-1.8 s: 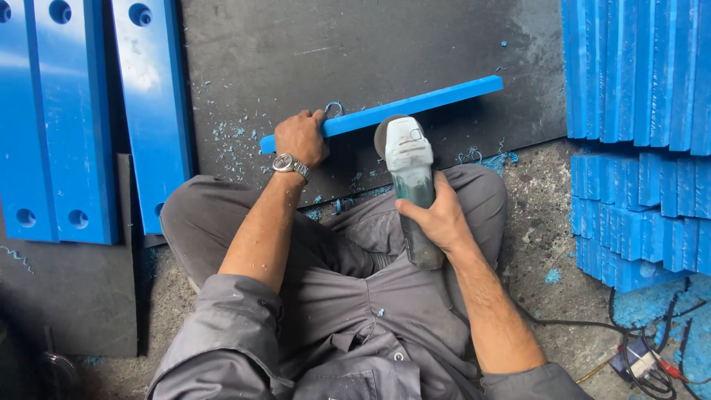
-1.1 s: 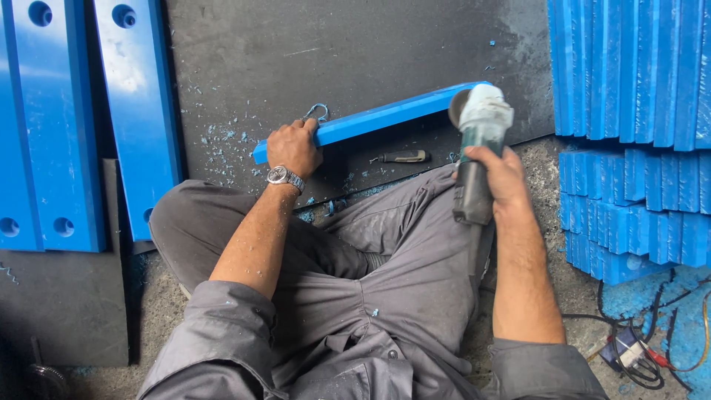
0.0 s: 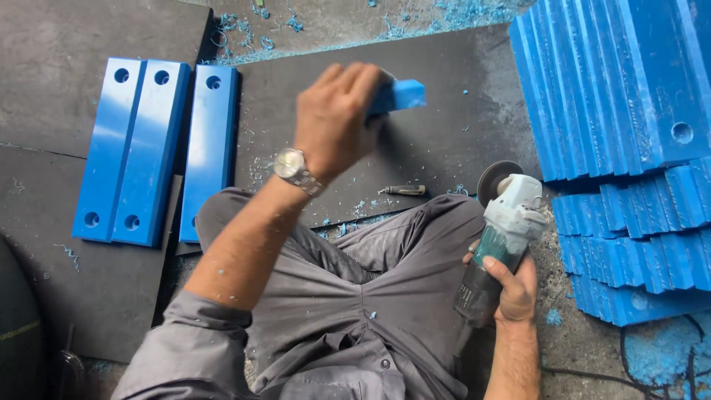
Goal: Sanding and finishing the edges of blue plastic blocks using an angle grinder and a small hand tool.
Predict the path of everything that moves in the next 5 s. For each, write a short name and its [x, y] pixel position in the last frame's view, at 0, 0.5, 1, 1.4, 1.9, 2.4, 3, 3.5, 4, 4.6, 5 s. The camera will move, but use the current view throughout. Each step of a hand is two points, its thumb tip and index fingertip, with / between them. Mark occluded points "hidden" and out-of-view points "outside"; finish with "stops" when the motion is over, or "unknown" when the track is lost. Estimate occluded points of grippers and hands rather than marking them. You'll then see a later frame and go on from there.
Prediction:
blue plastic block: [387, 98] [365, 141] [365, 144] [361, 143] [360, 142] [357, 140] [350, 141] [358, 142] [361, 142] [367, 143] [367, 145]
angle grinder: [500, 241] [484, 241] [463, 235] [461, 236] [455, 239] [446, 237] [425, 244] [461, 243] [455, 244] [421, 278] [450, 269]
left hand: [379, 114]/[381, 82] [379, 179]/[376, 149] [378, 174]/[381, 149] [381, 175]/[380, 148] [381, 175]/[382, 145] [389, 175]/[384, 145] [389, 181]/[385, 152] [393, 187]/[387, 154] [390, 186]/[389, 155] [403, 198]/[401, 167] [401, 199]/[402, 170]
right hand: [491, 260]/[487, 235] [462, 271]/[464, 245] [433, 263]/[456, 230] [430, 266]/[452, 235] [422, 270]/[445, 234] [412, 276]/[436, 236] [400, 280]/[421, 239] [431, 279]/[442, 251] [427, 278]/[438, 249] [405, 322]/[420, 275] [433, 307]/[442, 273]

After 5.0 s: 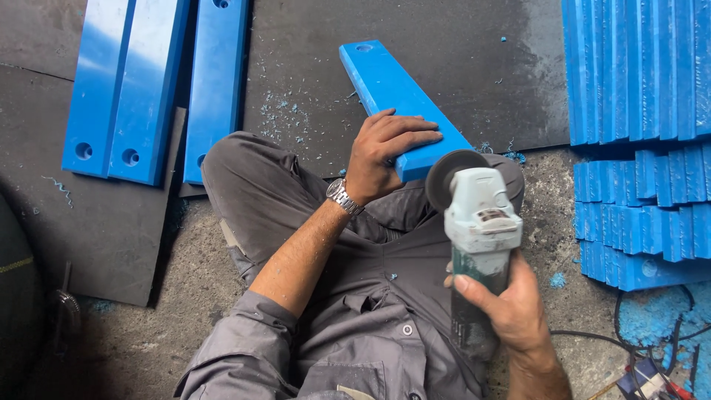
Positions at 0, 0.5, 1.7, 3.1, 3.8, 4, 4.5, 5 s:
blue plastic block: [400, 106] [405, 72] [344, 82] [344, 83] [344, 84] [340, 84] [406, 87] [399, 86]
angle grinder: [479, 244] [559, 233] [484, 103] [401, 99] [392, 102] [445, 103] [485, 110] [435, 110]
left hand: [433, 168]/[437, 136] [393, 95]/[399, 61] [365, 91]/[375, 67] [325, 93]/[321, 76] [324, 92]/[319, 77] [326, 92]/[321, 76] [382, 91]/[387, 80] [313, 107]/[314, 93]
right hand: [459, 282]/[468, 248] [553, 248]/[550, 218] [469, 108]/[481, 101] [388, 107]/[409, 95] [379, 114]/[402, 96] [428, 103]/[446, 99] [469, 112]/[480, 107] [420, 114]/[433, 110]

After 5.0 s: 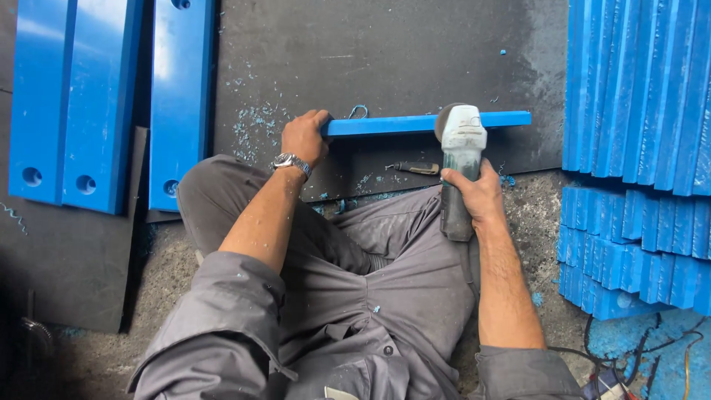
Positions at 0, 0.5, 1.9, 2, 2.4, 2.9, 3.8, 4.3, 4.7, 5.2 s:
blue plastic block: [420, 123] [420, 120] [421, 118] [422, 115] [421, 116] [425, 116] [421, 125] [376, 128] [378, 127] [384, 127]
angle grinder: [460, 167] [441, 167] [374, 163] [363, 161] [393, 175] [335, 165] [489, 191] [413, 196] [382, 178] [502, 167]
left hand: [323, 139]/[325, 125] [320, 136]/[322, 118] [324, 136]/[321, 110] [324, 135]/[321, 110] [321, 134]/[321, 110] [325, 129]/[318, 110] [357, 137]/[357, 116] [316, 146]/[316, 120] [316, 142]/[317, 128] [323, 144]/[323, 127]
right hand: [445, 172]/[456, 161] [424, 171]/[437, 160] [355, 175]/[375, 155] [348, 176]/[367, 154] [373, 185]/[392, 166] [319, 173]/[335, 160] [482, 191]/[482, 186] [404, 207]/[412, 190] [371, 190]/[382, 170] [494, 163]/[493, 161]

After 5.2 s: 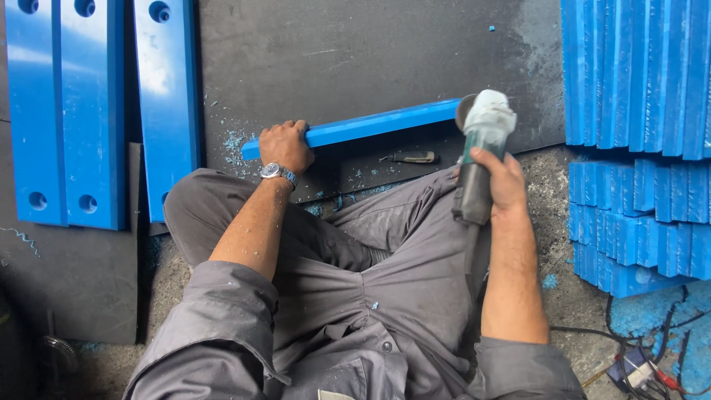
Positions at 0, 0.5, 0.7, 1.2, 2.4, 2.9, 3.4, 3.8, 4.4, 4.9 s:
blue plastic block: [363, 127] [360, 126] [367, 122] [374, 114] [373, 113] [440, 115] [537, 180] [500, 196] [488, 184] [485, 182]
angle grinder: [482, 153] [527, 206] [566, 231] [542, 251] [535, 248] [538, 238] [533, 236] [551, 242] [638, 345] [614, 335]
left hand: [305, 150]/[302, 133] [315, 144]/[311, 130] [348, 144]/[340, 121] [352, 135]/[344, 111] [285, 143]/[285, 123] [360, 132]/[355, 83] [541, 188]/[549, 162] [514, 221]/[516, 180] [505, 212]/[501, 192] [505, 215]/[500, 193]
right hand: [472, 151]/[474, 148] [536, 218]/[515, 199] [572, 265]/[552, 222] [512, 272]/[557, 252] [505, 264]/[548, 252] [503, 256]/[538, 242] [502, 249]/[534, 257] [536, 265]/[536, 253] outside/[592, 321] [607, 397]/[563, 323]

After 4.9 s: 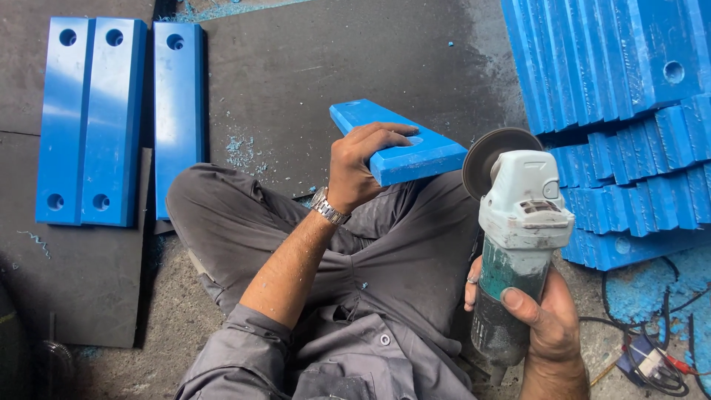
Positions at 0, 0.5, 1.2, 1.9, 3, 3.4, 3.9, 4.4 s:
blue plastic block: [394, 138] [392, 131] [394, 141] [393, 140] [388, 134] [402, 139] [321, 111] [325, 112]
angle grinder: [515, 250] [446, 251] [456, 280] [544, 258] [553, 239] [566, 242] [498, 206] [462, 133]
left hand: [417, 166]/[407, 145] [420, 164]/[407, 143] [423, 178]/[410, 153] [417, 167]/[407, 147] [410, 163]/[403, 131] [365, 136]/[366, 108] [327, 127]/[331, 100] [333, 122]/[335, 103]
right hand: [509, 297]/[484, 258] [448, 311]/[434, 269] [471, 342]/[439, 301] [541, 307]/[520, 247] [546, 278]/[524, 242] [570, 280]/[544, 249] [497, 224]/[480, 209] [454, 142]/[456, 138]

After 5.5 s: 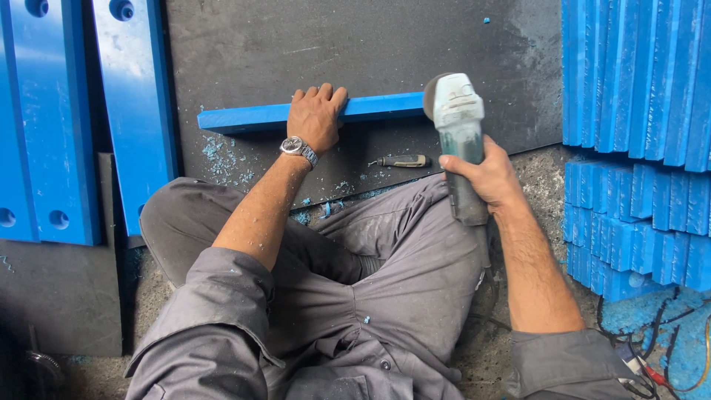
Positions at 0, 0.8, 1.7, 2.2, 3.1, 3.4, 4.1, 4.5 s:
blue plastic block: [325, 112] [360, 115] [416, 115] [420, 111] [420, 116] [423, 119] [430, 127] [445, 104]
angle grinder: [459, 144] [496, 172] [473, 157] [353, 171] [336, 190] [404, 181] [563, 217] [524, 252]
left hand: [334, 123]/[338, 99] [256, 137]/[256, 121] [305, 145]/[301, 121] [311, 144]/[305, 119] [313, 144]/[312, 121] [311, 144]/[312, 122] [316, 150]/[319, 126] [341, 136]/[335, 116]
right hand: [444, 159]/[454, 143] [478, 182]/[483, 176] [455, 166]/[467, 155] [341, 195]/[356, 170] [325, 205]/[335, 192] [391, 189]/[397, 180] [554, 226]/[553, 211] [495, 269]/[534, 261]

